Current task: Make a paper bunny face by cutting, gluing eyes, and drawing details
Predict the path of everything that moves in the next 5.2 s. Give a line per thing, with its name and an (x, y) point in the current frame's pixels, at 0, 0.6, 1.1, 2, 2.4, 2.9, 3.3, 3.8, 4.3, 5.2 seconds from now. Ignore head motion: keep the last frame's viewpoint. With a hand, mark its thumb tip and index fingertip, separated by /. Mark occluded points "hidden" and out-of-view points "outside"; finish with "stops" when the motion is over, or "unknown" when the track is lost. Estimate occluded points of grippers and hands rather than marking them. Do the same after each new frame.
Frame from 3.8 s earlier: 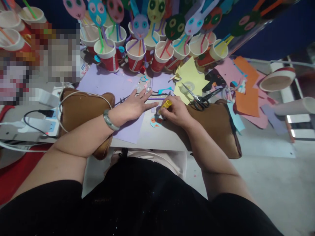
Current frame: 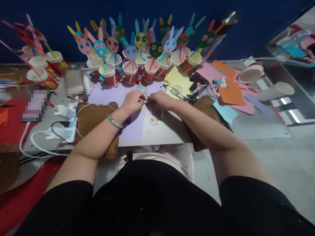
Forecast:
light blue paper bunny face: (155, 121) (155, 121) (155, 121) (155, 120) (158, 115) (157, 105) (157, 109) (157, 112) (157, 114) (158, 110)
purple paper ear: hidden (150, 101) (151, 100) (169, 113) (165, 99) (160, 97) (158, 99) (158, 103) (157, 104) (154, 99)
left hand: (140, 101)/(144, 100) (148, 102)/(147, 103) (147, 103)/(147, 104) (156, 123)/(152, 118) (158, 116)/(155, 111) (156, 104)/(154, 102) (157, 108)/(153, 98) (157, 111)/(156, 104) (158, 113)/(155, 109) (161, 106)/(153, 107)
right hand: (151, 106)/(148, 105) (151, 100)/(154, 99) (151, 101)/(157, 95) (171, 111)/(167, 107) (169, 94)/(169, 89) (160, 96)/(161, 88) (159, 98)/(159, 90) (159, 98)/(161, 89) (158, 103)/(158, 92) (155, 100)/(158, 98)

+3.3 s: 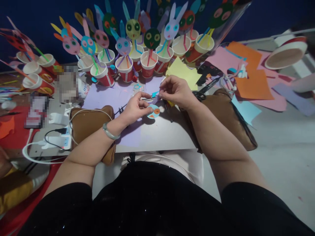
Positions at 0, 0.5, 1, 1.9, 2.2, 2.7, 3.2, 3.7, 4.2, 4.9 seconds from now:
light blue paper bunny face: (154, 112) (154, 115) (154, 117) (154, 113) (154, 115) (143, 95) (150, 106) (150, 108) (145, 102) (145, 101)
purple paper ear: (155, 100) (155, 104) (154, 106) (150, 101) (151, 103) (133, 86) (143, 94) (144, 94) (139, 90) (138, 88)
left hand: (154, 110)/(150, 99) (155, 113)/(153, 104) (156, 116)/(153, 111) (158, 109)/(150, 109) (156, 111)/(148, 111) (143, 90)/(136, 96) (154, 100)/(142, 105) (153, 99)/(144, 105) (148, 94)/(138, 101) (148, 93)/(139, 100)
right hand: (156, 98)/(157, 88) (155, 100)/(158, 88) (154, 105)/(155, 91) (150, 102)/(155, 99) (150, 103)/(155, 103) (159, 91)/(158, 92) (154, 93)/(151, 98) (149, 97)/(153, 101) (151, 103)/(152, 104) (152, 101)/(151, 102)

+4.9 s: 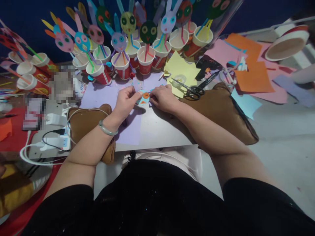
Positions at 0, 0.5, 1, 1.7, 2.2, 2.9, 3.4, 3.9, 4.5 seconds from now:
light blue paper bunny face: (144, 98) (144, 98) (144, 98) (149, 108) (150, 107) (150, 107) (148, 104) (148, 104) (149, 107)
purple paper ear: (136, 85) (135, 85) (136, 84) (144, 94) (144, 93) (144, 92) (142, 90) (141, 89) (145, 94)
purple paper ear: hidden hidden hidden (153, 94) (150, 94) (150, 95) (177, 64) (166, 73) (154, 96)
left hand: (145, 89)/(137, 98) (145, 89)/(136, 98) (146, 89)/(140, 95) (150, 101)/(150, 99) (154, 101)/(144, 105) (153, 101)/(144, 107) (150, 97)/(142, 102) (150, 97)/(141, 102) (154, 101)/(141, 106)
right hand: (150, 98)/(149, 99) (150, 97)/(149, 98) (151, 97)/(150, 99) (151, 91)/(158, 83) (145, 100)/(150, 90) (148, 95)/(153, 93) (161, 70)/(165, 71) (169, 65)/(174, 72) (152, 96)/(160, 93)

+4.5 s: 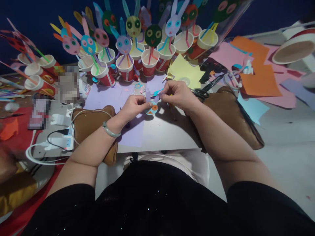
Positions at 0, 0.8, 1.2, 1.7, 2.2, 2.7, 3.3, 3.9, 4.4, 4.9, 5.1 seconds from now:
light blue paper bunny face: (153, 109) (152, 112) (153, 112) (152, 112) (151, 109) (150, 109) (150, 107) (150, 108) (151, 111) (143, 96) (141, 93)
purple paper ear: (148, 96) (150, 99) (149, 99) (148, 99) (145, 96) (146, 95) (145, 94) (145, 94) (147, 98) (134, 86) (130, 84)
purple paper ear: (157, 98) (155, 102) (155, 101) (155, 101) (154, 94) (154, 95) (154, 93) (153, 95) (153, 101) (142, 84) (138, 81)
left hand: (157, 104)/(144, 109) (159, 109)/(146, 107) (159, 108)/(151, 108) (158, 107)/(153, 107) (157, 102)/(149, 104) (157, 102)/(150, 103) (155, 101)/(149, 102) (154, 101)/(149, 102) (154, 104)/(150, 105) (145, 89)/(140, 92) (141, 84)/(137, 89)
right hand: (156, 98)/(164, 95) (157, 101)/(162, 99) (156, 101)/(162, 99) (152, 101)/(159, 96) (149, 101)/(156, 102) (147, 102)/(156, 104) (147, 103)/(156, 103) (146, 106)/(155, 103) (151, 93)/(158, 95) (163, 76)/(163, 84) (165, 72)/(167, 82)

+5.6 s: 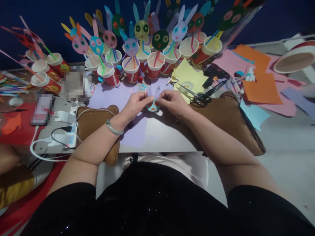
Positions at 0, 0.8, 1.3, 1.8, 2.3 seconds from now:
light blue paper bunny face: (153, 106) (156, 100) (153, 103) (144, 87) (150, 96)
purple paper ear: (149, 92) (155, 87) (153, 89) (136, 76) (146, 83)
purple paper ear: (157, 92) (163, 88) (161, 90) (144, 74) (155, 84)
left hand: (157, 97)/(149, 103) (150, 83)/(149, 93) (154, 96)/(149, 97) (141, 83)/(137, 86) (150, 91)/(144, 93)
right hand: (151, 100)/(159, 102) (155, 95)/(163, 98) (152, 98)/(161, 98) (166, 79)/(170, 85) (148, 94)/(154, 94)

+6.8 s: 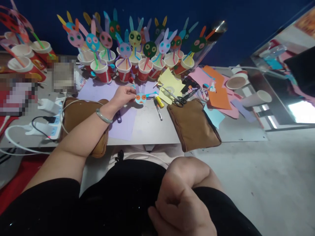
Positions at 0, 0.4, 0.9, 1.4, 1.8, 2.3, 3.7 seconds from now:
light blue paper bunny face: (141, 99) (140, 99) (141, 99) (144, 106) (144, 112) (144, 114) (144, 115)
purple paper ear: (137, 89) (138, 89) (138, 90) (141, 97) (140, 103) hidden hidden
purple paper ear: (142, 89) (143, 89) (143, 89) (147, 97) (146, 103) (146, 105) (141, 106)
left hand: (137, 98)/(136, 96) (137, 98)/(136, 95) (138, 99)/(137, 96) (141, 104)/(140, 101) (142, 110)/(143, 106) (139, 111)/(144, 101) (132, 121)/(133, 124)
right hand: (152, 200)/(148, 205) (113, 233)/(121, 227) (121, 232)/(121, 217) (121, 181)/(113, 186) (140, 150)/(136, 146) (158, 120)/(158, 117) (150, 113)/(150, 112)

